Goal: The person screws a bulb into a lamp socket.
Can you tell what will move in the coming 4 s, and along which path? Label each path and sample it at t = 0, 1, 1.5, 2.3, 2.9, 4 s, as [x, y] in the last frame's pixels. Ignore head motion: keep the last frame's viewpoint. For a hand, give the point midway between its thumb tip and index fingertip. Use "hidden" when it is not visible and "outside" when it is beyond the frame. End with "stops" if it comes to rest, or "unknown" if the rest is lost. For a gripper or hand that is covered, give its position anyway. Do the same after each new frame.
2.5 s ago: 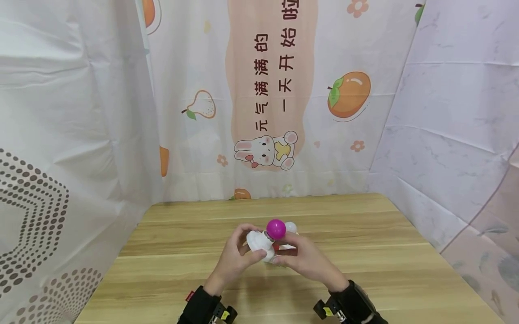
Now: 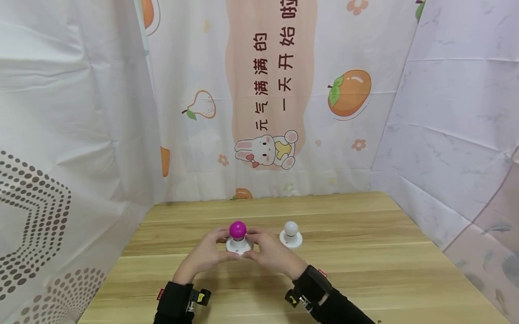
magenta bulb in white socket: [238, 238] [236, 249] [239, 257] [241, 258] [242, 250] hidden
left hand: [246, 248] [244, 261] [247, 269] [249, 269] [249, 262] unknown
right hand: [244, 249] [244, 263] [248, 274] [250, 273] [254, 267] unknown

